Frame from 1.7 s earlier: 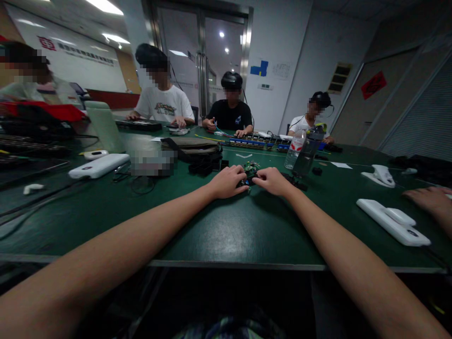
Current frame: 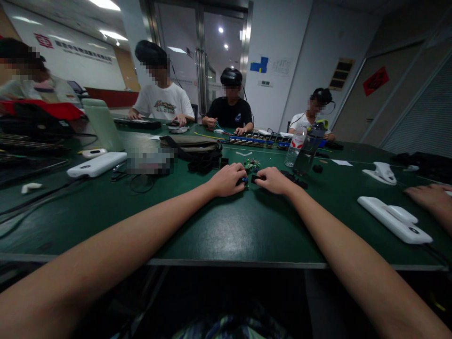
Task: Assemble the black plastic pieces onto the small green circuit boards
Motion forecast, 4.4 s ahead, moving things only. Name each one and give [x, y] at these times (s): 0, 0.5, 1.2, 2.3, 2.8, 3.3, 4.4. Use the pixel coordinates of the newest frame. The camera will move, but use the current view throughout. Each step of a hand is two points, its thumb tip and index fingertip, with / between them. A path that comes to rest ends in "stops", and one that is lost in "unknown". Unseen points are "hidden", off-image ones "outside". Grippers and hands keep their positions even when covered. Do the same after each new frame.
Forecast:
black plastic piece: hidden hidden [238, 177] [240, 177] [240, 179] [245, 185] [243, 183]
left hand: [245, 184]/[245, 180] [247, 182]/[246, 173] [246, 185]/[241, 172] [240, 184]/[244, 173] [237, 184]/[243, 174] [244, 192]/[250, 183] [243, 191]/[247, 181]

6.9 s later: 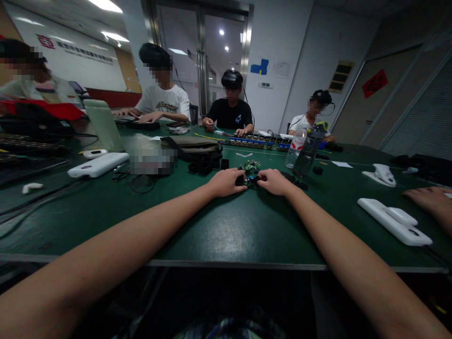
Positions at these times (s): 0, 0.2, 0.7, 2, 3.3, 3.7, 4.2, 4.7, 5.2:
right hand: [258, 182]/[260, 185] [260, 181]/[262, 185] [262, 182]/[262, 182] [253, 190]/[254, 181] stops

